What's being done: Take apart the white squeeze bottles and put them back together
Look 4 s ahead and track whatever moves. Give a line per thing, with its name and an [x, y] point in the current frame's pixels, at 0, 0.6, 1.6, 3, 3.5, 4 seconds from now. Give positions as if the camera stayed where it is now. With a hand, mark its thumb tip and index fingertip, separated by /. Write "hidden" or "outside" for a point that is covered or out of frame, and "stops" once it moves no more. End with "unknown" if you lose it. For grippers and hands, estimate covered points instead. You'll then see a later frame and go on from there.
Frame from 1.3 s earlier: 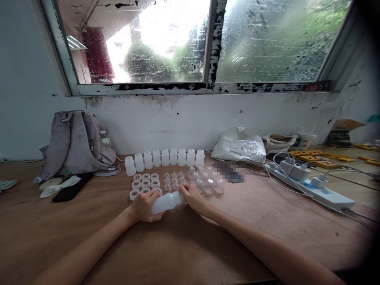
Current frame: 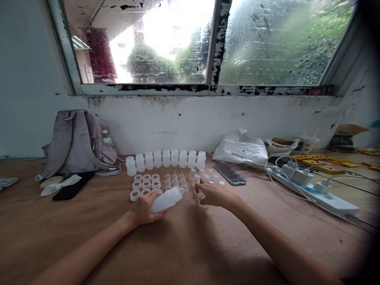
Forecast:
white squeeze bottle body: [164, 201] [165, 201] [165, 202] [165, 210] stops
clear dome cap: [201, 197] [220, 166] hidden hidden hidden hidden
white screw collar ring: [178, 194] [178, 194] [180, 197] [182, 200] stops
clear silicone nipple: [183, 190] [184, 190] [185, 195] hidden [187, 198] [187, 197]
left hand: [165, 210]/[164, 197] [165, 210]/[164, 197] [165, 209]/[165, 194] [162, 197]/[172, 224] [164, 199]/[173, 216] [164, 198]/[172, 219]
right hand: [204, 202]/[197, 195] [219, 166]/[220, 161] [186, 193]/[182, 191] [186, 198]/[180, 195] [181, 185]/[182, 197] [184, 187]/[193, 201]

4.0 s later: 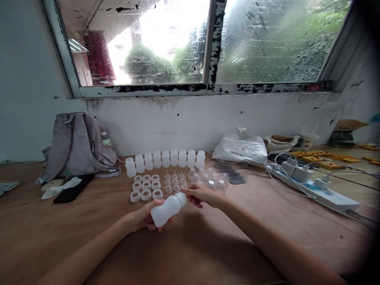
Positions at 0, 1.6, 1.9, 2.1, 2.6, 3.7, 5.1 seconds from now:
white squeeze bottle body: [164, 211] [122, 174] stops
white screw collar ring: [181, 199] [175, 195] [175, 197] [175, 199] [176, 201] [167, 211] [165, 207]
clear silicone nipple: [186, 196] [179, 191] [178, 193] [178, 195] [179, 197] [172, 208] [170, 205]
left hand: [164, 199]/[172, 219] [125, 177]/[122, 173] [123, 177]/[120, 171] [123, 176]/[117, 170] [129, 180]/[130, 175] [174, 216]/[165, 209] [169, 213]/[164, 203]
right hand: [183, 187]/[192, 200] [180, 193]/[180, 190] [179, 195]/[179, 193] [180, 197]/[179, 195] [181, 198]/[181, 199] [177, 208]/[175, 210] [172, 203]/[171, 204]

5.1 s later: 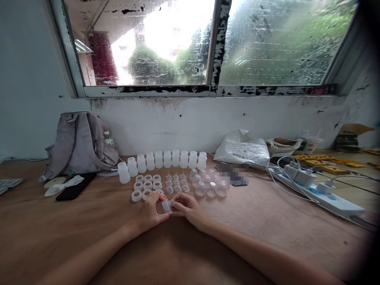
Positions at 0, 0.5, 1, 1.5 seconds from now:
left hand: [170, 213]/[165, 203] [168, 215]/[167, 204] [169, 217]/[168, 206] [169, 218]/[172, 207]

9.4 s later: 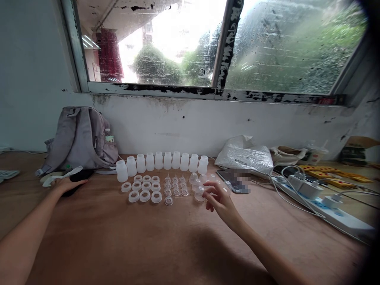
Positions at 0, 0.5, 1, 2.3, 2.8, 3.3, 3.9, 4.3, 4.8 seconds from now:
clear silicone nipple: [169, 201] [169, 201] [169, 201] [169, 201] [169, 201] [169, 201] [169, 201] [167, 208] [165, 208]
white screw collar ring: [156, 197] [156, 197] [156, 197] [156, 197] [156, 197] [156, 197] [157, 197] [165, 201] [164, 208]
right hand: [205, 191]/[204, 187] [202, 195]/[202, 190] [199, 198]/[198, 193] unknown

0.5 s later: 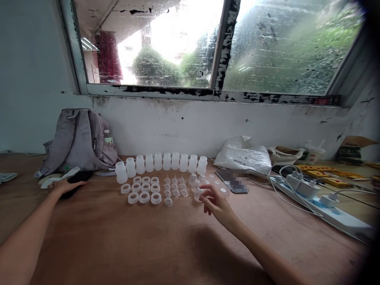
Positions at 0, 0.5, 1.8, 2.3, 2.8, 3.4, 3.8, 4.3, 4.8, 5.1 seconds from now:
clear silicone nipple: [168, 202] [168, 202] [168, 202] [168, 202] [168, 202] [168, 202] [166, 209] [165, 209] [167, 209] [168, 206]
white screw collar ring: [156, 199] [156, 199] [156, 199] [156, 199] [156, 199] [156, 198] [164, 202] [164, 209] [165, 210] [168, 209]
left hand: [86, 178]/[68, 179] [89, 178]/[75, 186] unknown

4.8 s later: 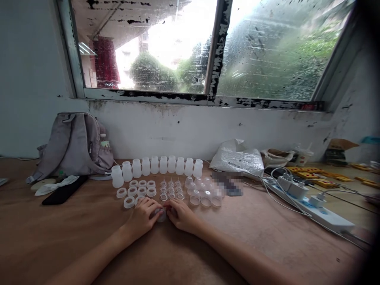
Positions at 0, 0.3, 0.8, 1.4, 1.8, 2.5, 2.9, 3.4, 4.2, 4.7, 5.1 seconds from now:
white squeeze bottle body: [117, 177] [117, 177] [117, 177] [117, 177] [117, 177] [117, 177] [118, 175] [117, 176] [162, 198] stops
clear silicone nipple: [163, 212] [163, 210] [174, 200] [173, 204] [172, 204] [169, 201] [171, 195] [170, 199] [180, 194] [178, 195] [178, 197]
white screw collar ring: [161, 214] [163, 212] [173, 200] [172, 205] [170, 205] [164, 199] [166, 195] [165, 199] [175, 194] [172, 196] [172, 197]
left hand: [161, 211]/[163, 209] [162, 203]/[164, 207] [174, 204]/[174, 198] [174, 211]/[172, 204] [173, 208]/[170, 204] [164, 196]/[166, 196] [121, 174]/[124, 174] [123, 178]/[114, 174] [157, 203]/[162, 190] stops
right hand: [171, 213]/[163, 208] [170, 215]/[164, 207] [177, 200]/[178, 199] [177, 204]/[176, 200] [175, 205]/[173, 202] [172, 199]/[171, 205] [174, 196]/[174, 201] [172, 199]/[173, 199] [185, 190]/[184, 193] [183, 193]/[182, 195] [182, 193]/[184, 201]

